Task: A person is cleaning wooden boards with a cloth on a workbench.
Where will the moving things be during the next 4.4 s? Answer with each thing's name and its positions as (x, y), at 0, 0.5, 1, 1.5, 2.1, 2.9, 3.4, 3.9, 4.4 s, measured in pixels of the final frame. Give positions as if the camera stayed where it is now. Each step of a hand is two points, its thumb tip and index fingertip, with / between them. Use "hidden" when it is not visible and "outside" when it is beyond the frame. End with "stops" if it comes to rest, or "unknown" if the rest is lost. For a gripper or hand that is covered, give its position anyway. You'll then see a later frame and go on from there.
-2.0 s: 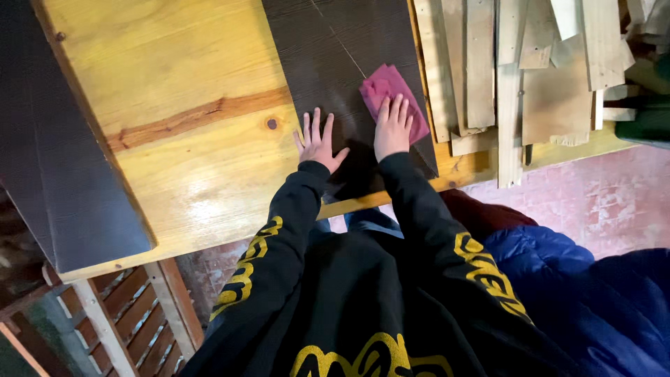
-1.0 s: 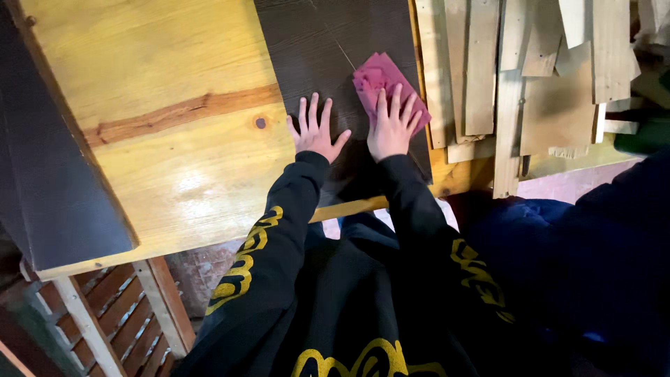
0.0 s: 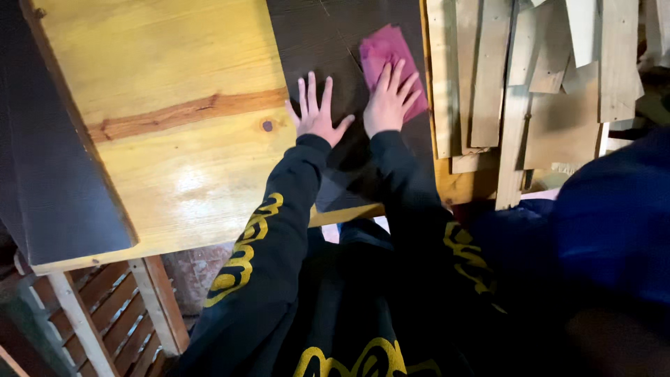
pink cleaning cloth: (392, 70) (389, 68) (382, 60) (385, 59) (397, 60) (381, 50) (380, 50) (379, 47) (379, 43)
left hand: (352, 116)/(330, 77) (353, 115)/(328, 71) (349, 119)/(330, 73) (343, 122)/(329, 73) (343, 119)/(328, 71) (341, 124)/(326, 73) (340, 124)/(327, 73) (339, 125)/(326, 72) (346, 121)/(326, 72)
right hand: (381, 96)/(393, 62) (379, 96)/(389, 61) (373, 87)/(382, 55) (376, 90)/(385, 54) (382, 84)/(396, 50) (360, 70)/(373, 36) (367, 79)/(371, 41) (367, 75)/(372, 35) (367, 74)/(372, 33)

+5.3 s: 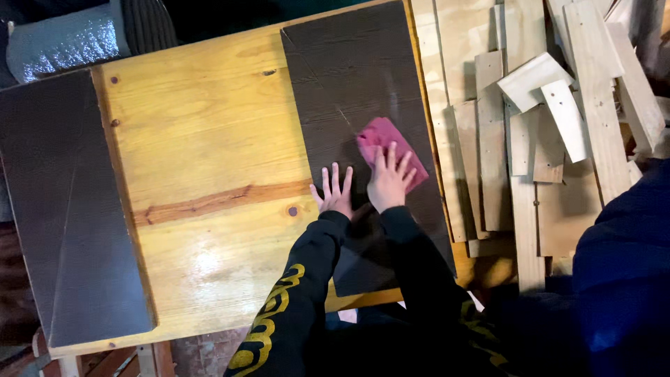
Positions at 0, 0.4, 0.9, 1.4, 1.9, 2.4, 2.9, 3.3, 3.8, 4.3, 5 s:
pink cleaning cloth: (390, 152) (400, 148) (407, 136) (405, 126) (401, 108) (394, 98) (400, 88) (393, 92) (390, 92) (384, 83) (389, 73)
left hand: (364, 211)/(350, 168) (366, 210)/(351, 167) (367, 197)/(345, 163) (368, 174)/(335, 141) (360, 157)/(339, 137) (360, 157)/(339, 138) (363, 159)/(339, 137) (363, 160)/(339, 139) (365, 172)/(339, 138) (365, 176)/(340, 138) (363, 180)/(339, 139)
right hand: (376, 172)/(381, 147) (383, 165)/(389, 139) (388, 156)/(396, 132) (384, 147)/(398, 123) (376, 128)/(398, 103) (375, 118)/(398, 94) (382, 109)/(402, 88) (375, 113)/(395, 91) (374, 124)/(380, 97) (388, 114)/(382, 88) (389, 106)/(384, 82)

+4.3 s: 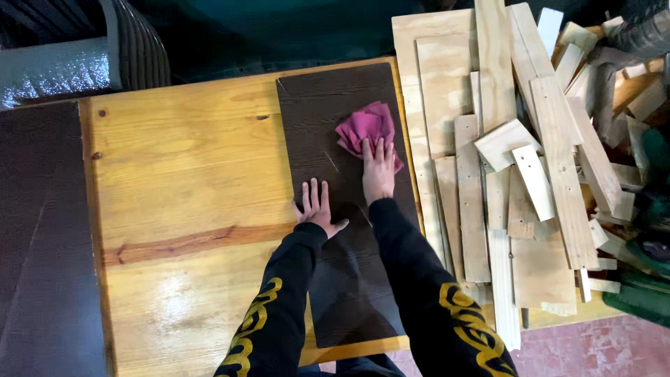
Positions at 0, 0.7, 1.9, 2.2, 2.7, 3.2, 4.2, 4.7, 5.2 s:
pink cleaning cloth: (370, 133) (374, 125) (372, 106) (378, 94) (371, 92) (357, 97) (314, 95) (312, 87) (319, 102)
left hand: (348, 220)/(326, 182) (346, 223)/(324, 183) (348, 226)/(325, 184) (346, 225)/(323, 184) (345, 223)/(322, 183) (345, 229)/(325, 184) (332, 266)/(320, 236) (332, 266)/(324, 228) (329, 266)/(322, 223)
right hand: (373, 162)/(368, 138) (374, 155)/(370, 132) (376, 136)/(370, 113) (378, 120)/(373, 99) (370, 121)/(366, 98) (360, 129)/(353, 105) (333, 128)/(318, 111) (321, 122)/(314, 106) (331, 137)/(322, 119)

